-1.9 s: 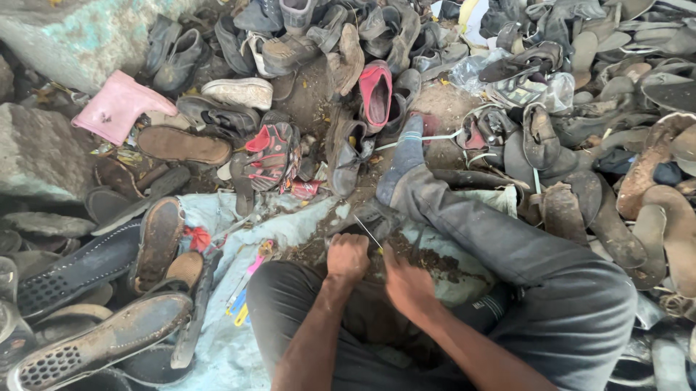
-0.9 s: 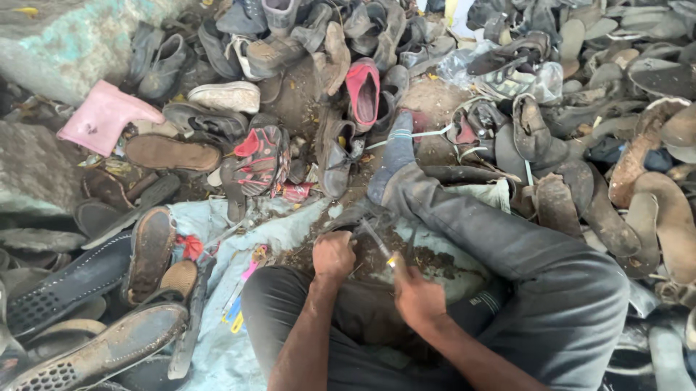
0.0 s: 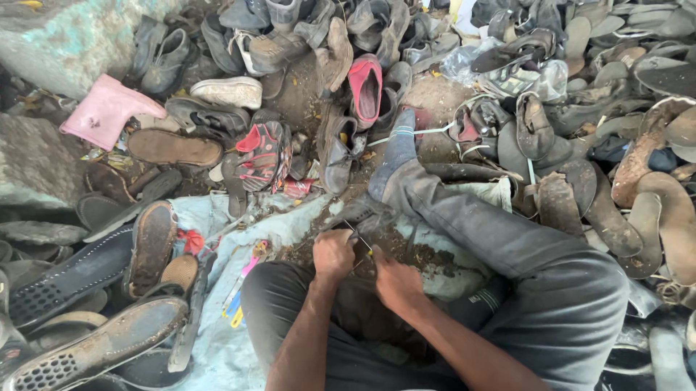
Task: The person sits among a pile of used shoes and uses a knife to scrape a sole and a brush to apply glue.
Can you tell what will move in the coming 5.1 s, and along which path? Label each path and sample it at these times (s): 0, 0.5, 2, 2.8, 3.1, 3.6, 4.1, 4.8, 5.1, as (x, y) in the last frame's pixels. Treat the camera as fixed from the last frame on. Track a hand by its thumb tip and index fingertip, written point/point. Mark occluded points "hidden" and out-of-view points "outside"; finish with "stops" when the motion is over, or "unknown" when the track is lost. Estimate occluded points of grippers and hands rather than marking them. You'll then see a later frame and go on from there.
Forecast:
yellow-handled knife: (363, 241) (367, 256) (366, 268) (407, 270) (399, 263) (398, 284) (394, 281) (406, 272) (424, 285)
dusty dark gray shoe (upper): (351, 220) (353, 221) (359, 216) (385, 217) (387, 218) (388, 219) (392, 217) (394, 207) (382, 224)
left hand: (354, 240)/(351, 236) (352, 235)/(347, 230) (350, 240)/(349, 238) (403, 229)/(385, 230) (400, 229)/(389, 237) (391, 220)/(391, 222) (390, 213)/(393, 210) (398, 241)/(397, 238) (408, 261)/(409, 254)
right hand: (384, 279)/(379, 249) (371, 272)/(369, 264) (365, 277)/(367, 269) (405, 279)/(404, 265) (402, 290)/(406, 277) (393, 290)/(397, 275) (385, 286)/(387, 275) (402, 287)/(406, 277) (422, 295)/(423, 281)

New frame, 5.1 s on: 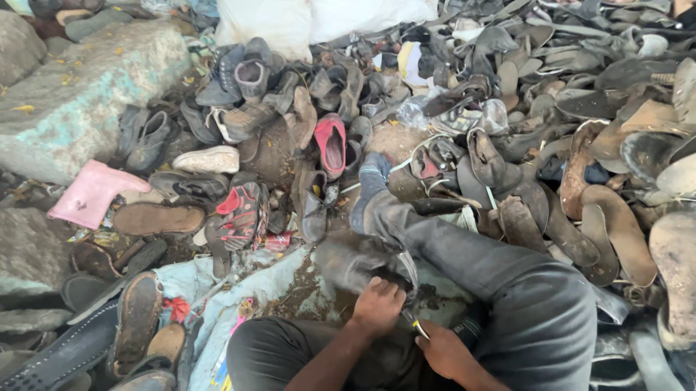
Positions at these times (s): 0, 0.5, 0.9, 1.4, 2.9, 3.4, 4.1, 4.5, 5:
yellow-handled knife: (415, 324) (386, 279) (381, 284) (376, 283) (365, 307) (357, 322) (386, 281) (383, 283) (381, 291)
dusty dark gray shoe (upper): (364, 268) (325, 278) (327, 283) (332, 266) (333, 258) (335, 259) (343, 246) (340, 252) (341, 265)
left hand: (395, 301)/(394, 295) (372, 262)/(367, 258) (367, 264)/(367, 259) (354, 246)/(351, 248) (352, 265)/(343, 262) (349, 266)/(337, 269) (363, 256)/(343, 253) (359, 260)/(337, 257) (346, 260)/(332, 260)
right hand: (414, 335)/(414, 320) (385, 291)/(384, 274) (383, 303)/(381, 286) (376, 289)/(374, 278) (369, 318)/(365, 296) (363, 340)/(362, 322) (386, 292)/(386, 286) (386, 294)/(385, 289) (388, 304)/(385, 288)

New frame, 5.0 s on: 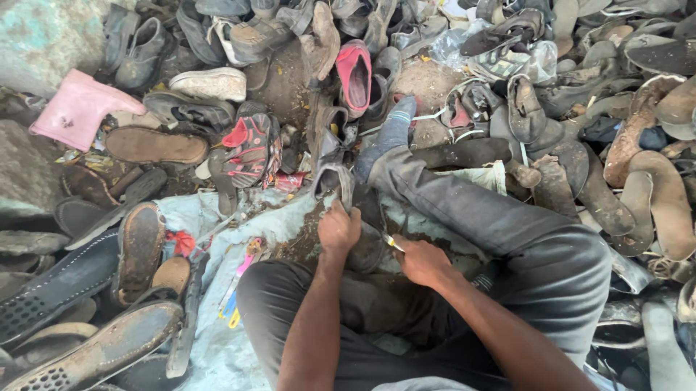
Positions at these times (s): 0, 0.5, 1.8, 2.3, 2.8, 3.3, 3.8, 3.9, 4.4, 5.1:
yellow-handled knife: (390, 241) (393, 248) (399, 291) (395, 288) (393, 272) (378, 275) (381, 215) (373, 210) (355, 200) (372, 238)
dusty dark gray shoe (upper): (348, 212) (350, 211) (357, 220) (362, 218) (361, 217) (343, 212) (332, 223) (331, 224) (335, 230) (321, 228)
left hand: (354, 207)/(339, 206) (354, 206)/(340, 204) (351, 206)/(352, 204) (346, 204)/(351, 199) (344, 206)/(355, 201) (332, 200)/(334, 202) (352, 206)/(344, 194) (349, 209)/(338, 200) (346, 204)/(341, 209) (339, 208)/(336, 211)
right hand: (396, 254)/(395, 238) (396, 261)/(397, 256) (401, 314)/(402, 291) (392, 309)/(393, 292) (385, 289)/(397, 269) (374, 288)/(382, 269) (389, 236)/(392, 217) (383, 230)/(383, 210) (372, 227)/(363, 197) (387, 262)/(375, 234)

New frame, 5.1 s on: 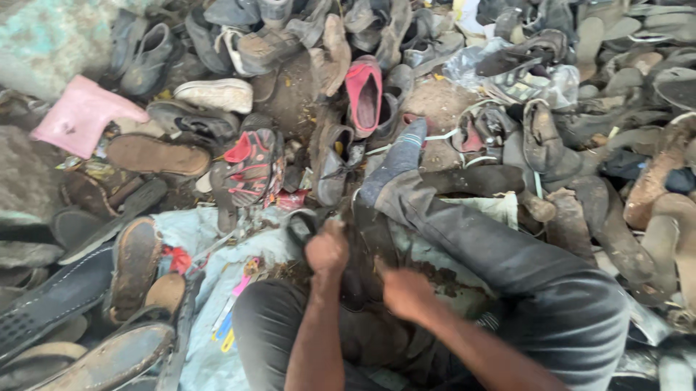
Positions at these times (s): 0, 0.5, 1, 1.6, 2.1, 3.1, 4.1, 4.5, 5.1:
yellow-handled knife: (376, 258) (376, 286) (392, 289) (379, 274) (415, 258) (385, 254) (370, 257) (367, 252) (398, 236)
dusty dark gray shoe (upper): (324, 244) (316, 248) (294, 255) (294, 279) (288, 256) (311, 246) hidden hidden hidden
dark dirty shoe sole: (375, 237) (375, 237) (375, 237) (375, 237) (375, 237) (375, 237) (375, 237) (375, 237) (336, 284)
left hand: (343, 225)/(340, 228) (328, 223)/(325, 227) (312, 238)/(309, 241) (329, 255)/(327, 264) (302, 219)/(294, 219) (365, 258)/(346, 222) outside (351, 234)/(324, 224) (297, 279)/(306, 271)
right hand: (390, 285)/(379, 254) (392, 300)/(380, 271) (405, 300)/(393, 283) (400, 303)/(394, 292) (426, 282)/(426, 266) (395, 273)/(392, 251) (386, 265)/(386, 259) (378, 271)/(378, 261) (404, 258)/(407, 242)

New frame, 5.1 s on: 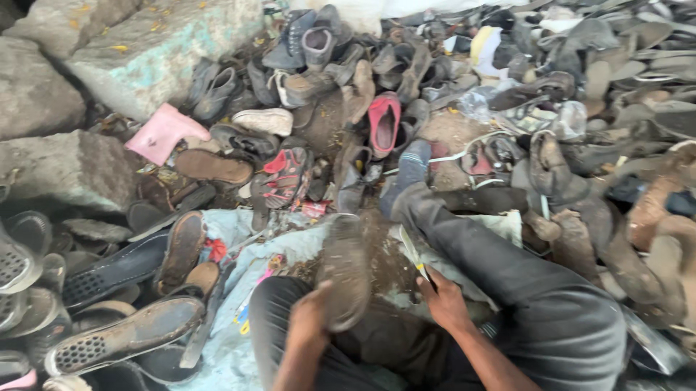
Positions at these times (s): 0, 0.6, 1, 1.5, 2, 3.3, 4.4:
yellow-handled knife: (415, 258) (412, 276) (413, 275) (416, 260) (402, 267) (377, 255) (377, 267)
gray shoe with yellow spot inside: (351, 179) (357, 168) (362, 195) (367, 233) (368, 233) (368, 243) (364, 243)
left hand: (318, 288)/(327, 283) (359, 190)/(357, 179) (343, 197)/(338, 189) (370, 257)/(359, 248) (376, 254)/(368, 245) (372, 262)/(368, 263) (364, 254)/(362, 254)
right hand: (420, 280)/(425, 265) (419, 296)/(423, 283) (416, 292)/(420, 279) (419, 279)/(424, 264) (410, 296)/(417, 275) (396, 293)/(395, 267) (376, 281)/(377, 280)

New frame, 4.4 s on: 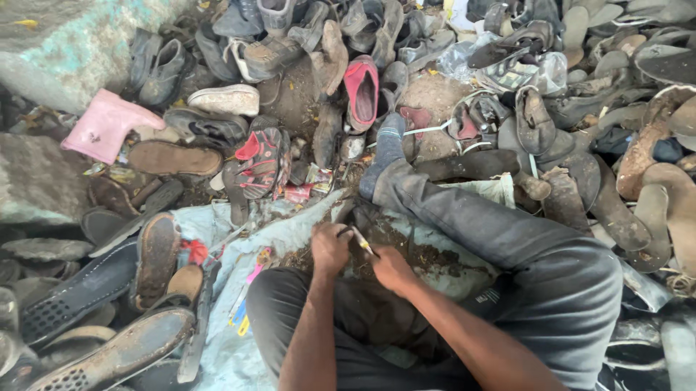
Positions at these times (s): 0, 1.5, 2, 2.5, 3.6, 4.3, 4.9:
yellow-handled knife: (364, 243) (398, 273) (388, 268) (391, 267) (392, 263) (393, 225) (384, 238)
gray shoe with yellow spot inside: (350, 222) (378, 232) (381, 231) (386, 222) (386, 226) (352, 227) (350, 225)
left hand: (350, 232)/(348, 232) (381, 236)/(387, 233) (376, 234)/(382, 232) (382, 245)/(381, 237) (379, 239)/(378, 239) (374, 207)/(367, 204) (367, 219)/(367, 218)
right hand: (366, 257)/(366, 256) (395, 292)/(402, 276) (382, 280)/(385, 271) (390, 282)/(393, 272) (391, 274)/(391, 272) (399, 239)/(400, 237) (389, 256)/(389, 249)

